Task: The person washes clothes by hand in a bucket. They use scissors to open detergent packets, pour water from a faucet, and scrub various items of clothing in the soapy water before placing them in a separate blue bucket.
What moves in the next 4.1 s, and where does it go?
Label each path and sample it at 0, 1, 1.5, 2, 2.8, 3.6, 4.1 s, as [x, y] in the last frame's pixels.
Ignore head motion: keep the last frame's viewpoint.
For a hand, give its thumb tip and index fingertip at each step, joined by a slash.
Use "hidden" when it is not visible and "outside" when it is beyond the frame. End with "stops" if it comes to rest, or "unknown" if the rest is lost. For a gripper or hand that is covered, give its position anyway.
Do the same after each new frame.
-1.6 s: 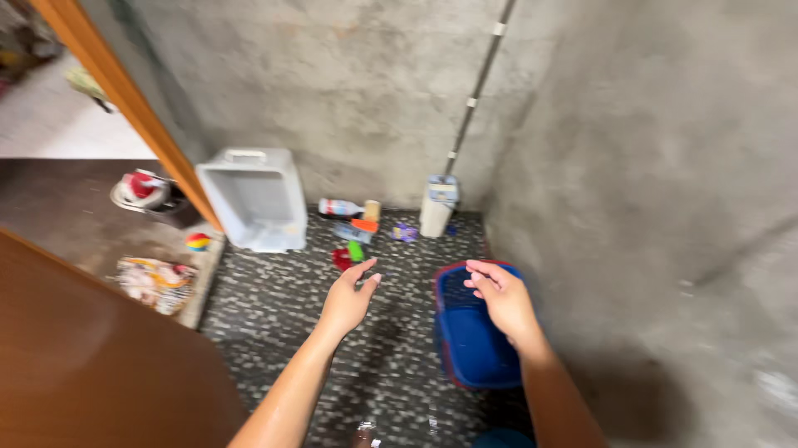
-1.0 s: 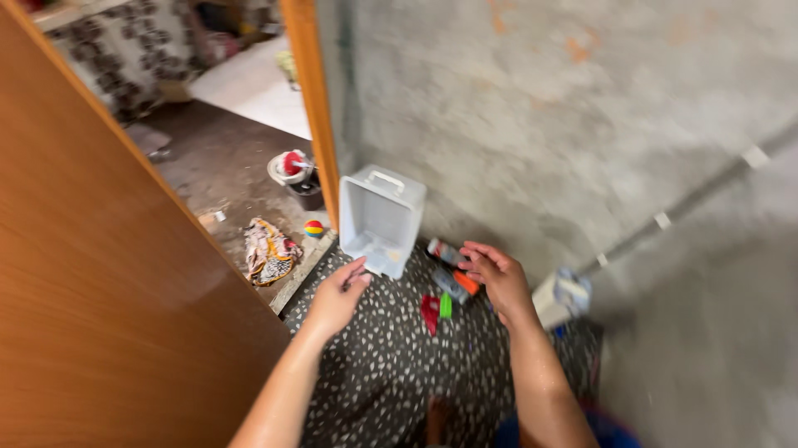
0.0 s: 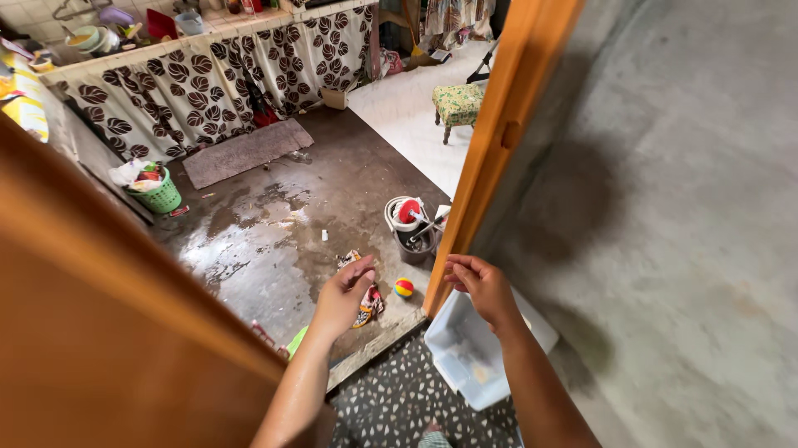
translucent white plastic bag: hidden [567, 158] [567, 158] [567, 158] [451, 155] [424, 162] [412, 147]
yellow plastic bag: hidden [544, 181] [544, 181] [544, 181] [415, 115] outside outside
left hand: [370, 276]/[370, 259] [367, 196]/[371, 189] [375, 176]/[380, 173] [406, 139]/[411, 129] [413, 161]/[414, 162] [392, 81]/[394, 67] [364, 133]/[363, 144]
right hand: [457, 266]/[447, 260] [409, 192]/[407, 189] [403, 174]/[405, 171] [406, 137]/[425, 125] [393, 171]/[406, 167] [409, 118]/[407, 124] [410, 118]/[399, 120]

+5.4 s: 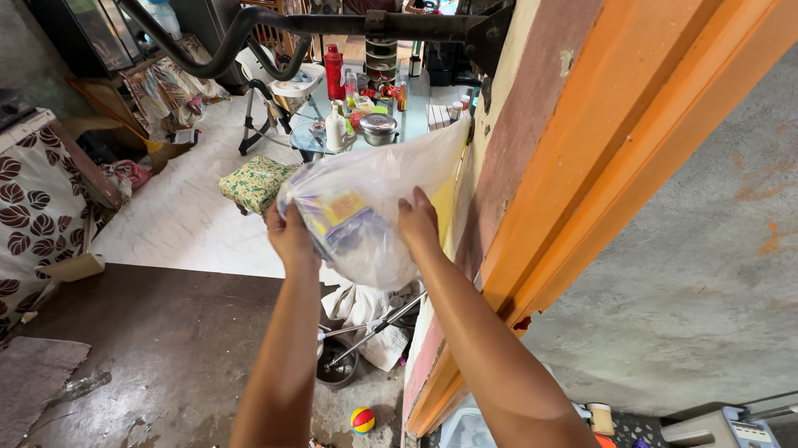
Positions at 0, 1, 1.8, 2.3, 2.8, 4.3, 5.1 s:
translucent white plastic bag: [362, 212] [210, 323] [219, 355] [253, 279] [262, 297] hidden hidden
long strip of purple Del sachets: [343, 227] [187, 276] [267, 305] [343, 227] [380, 205] [330, 302] [474, 307]
left hand: [292, 202]/[286, 192] [193, 303]/[219, 280] [218, 288]/[240, 270] [231, 257]/[235, 259] [257, 324]/[247, 326] [334, 299]/[336, 282] [474, 315]/[481, 295]
right hand: [402, 197]/[424, 180] [312, 317]/[305, 321] [296, 271]/[288, 276] [375, 209]/[369, 208] [406, 193]/[406, 180] [351, 250]/[346, 258] [518, 277]/[511, 279]

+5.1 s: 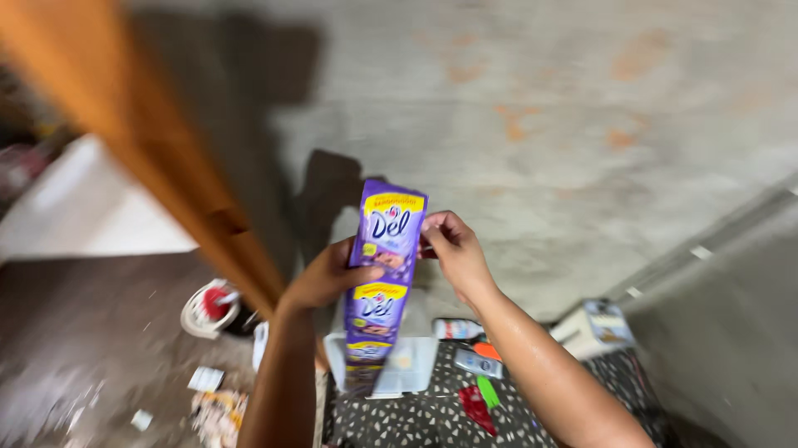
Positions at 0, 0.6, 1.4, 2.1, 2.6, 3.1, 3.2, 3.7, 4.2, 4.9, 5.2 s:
long strip of purple Del sachets: [383, 268] [610, 257] [678, 333] [599, 386] [578, 373] [584, 360] [580, 356] [543, 356] [510, 381] [498, 383] [498, 383]
pair of purple Del sachets: hidden [622, 387] outside outside outside [781, 408] [767, 397] [709, 365] [620, 350] [557, 366] [575, 324]
left hand: [381, 277]/[389, 252] [657, 246]/[652, 238] [752, 322]/[746, 318] [688, 370]/[675, 374] [636, 368]/[627, 366] [647, 364]/[636, 359] [638, 360]/[626, 356] [599, 367]/[588, 367] [555, 371]/[546, 373] [549, 355]/[554, 348] [564, 336]/[565, 331]
right hand: [427, 224]/[422, 228] [640, 356]/[622, 350] outside outside outside outside/[788, 405] outside/[774, 397] [740, 356]/[720, 353] [639, 341]/[628, 344] [573, 364]/[564, 372] [582, 363]/[585, 367]

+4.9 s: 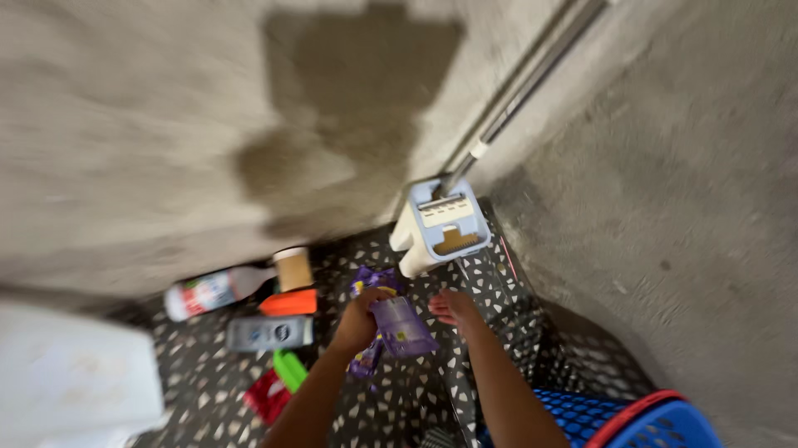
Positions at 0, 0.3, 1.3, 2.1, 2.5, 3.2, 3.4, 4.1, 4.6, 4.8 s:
pair of purple Del sachets: [401, 326] [401, 245] [425, 299] hidden hidden hidden hidden hidden hidden outside
blue-handled scissors: hidden hidden [463, 315] hidden hidden hidden hidden hidden hidden outside
left hand: [385, 311]/[389, 296] [387, 279]/[389, 267] [421, 306]/[414, 293] unknown
right hand: [441, 289]/[432, 307] [464, 265]/[470, 267] [470, 321]/[467, 319] unknown

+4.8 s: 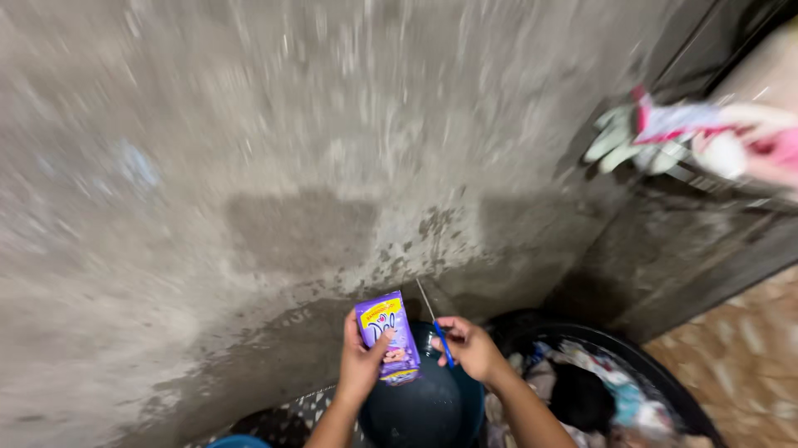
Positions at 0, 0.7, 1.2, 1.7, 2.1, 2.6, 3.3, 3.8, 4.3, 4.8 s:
pair of purple Del sachets: [388, 337] [396, 422] outside outside [434, 447] [440, 441] outside outside outside outside
blue-handled scissors: [438, 329] [423, 436] outside [468, 438] [471, 426] [471, 420] outside outside outside outside
left hand: [387, 327]/[368, 303] [397, 419]/[375, 395] outside/[380, 433] [407, 447]/[410, 436] outside/[441, 432] outside/[419, 411] outside/[435, 443] outside outside outside
right hand: [435, 342]/[434, 324] [425, 438]/[425, 440] outside outside/[455, 436] [460, 424]/[454, 420] [453, 432]/[458, 407] outside outside outside outside

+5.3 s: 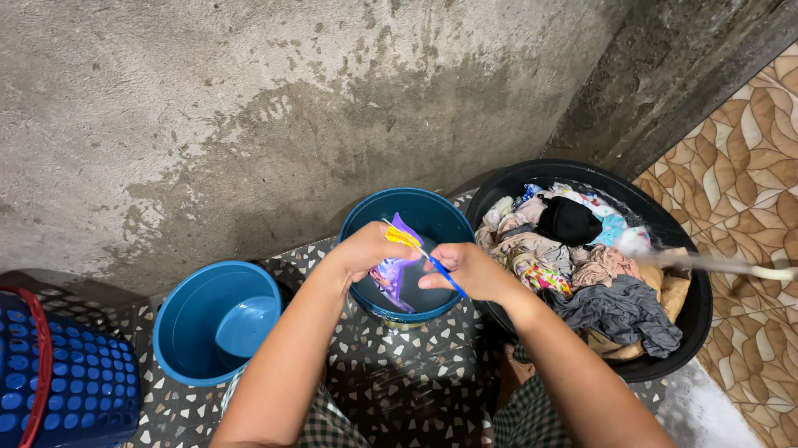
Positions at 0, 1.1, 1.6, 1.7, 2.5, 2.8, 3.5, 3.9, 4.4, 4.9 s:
pair of purple Del sachets: [397, 258] [381, 265] [383, 261] [385, 259] [377, 233] [374, 225] [356, 219] [349, 209] [401, 233] [420, 262]
blue-handled scissors: [433, 261] [462, 264] [464, 265] [454, 280] [368, 281] [380, 269] [359, 272] [359, 263] [350, 270] hidden
left hand: [413, 255]/[417, 252] [386, 252]/[377, 253] [386, 249]/[373, 243] [383, 250]/[373, 241] [366, 256]/[378, 233] [375, 246]/[380, 235] [362, 245]/[361, 215] [359, 234]/[357, 204] [348, 245]/[356, 213] [355, 261]/[356, 226]
right hand: [423, 286]/[427, 273] [455, 286]/[480, 276] [449, 279]/[478, 276] [439, 289]/[459, 286] [368, 289]/[381, 290] [372, 265]/[377, 268] [368, 262]/[369, 264] [376, 260]/[369, 257] [406, 226]/[407, 223] [416, 238]/[422, 236]

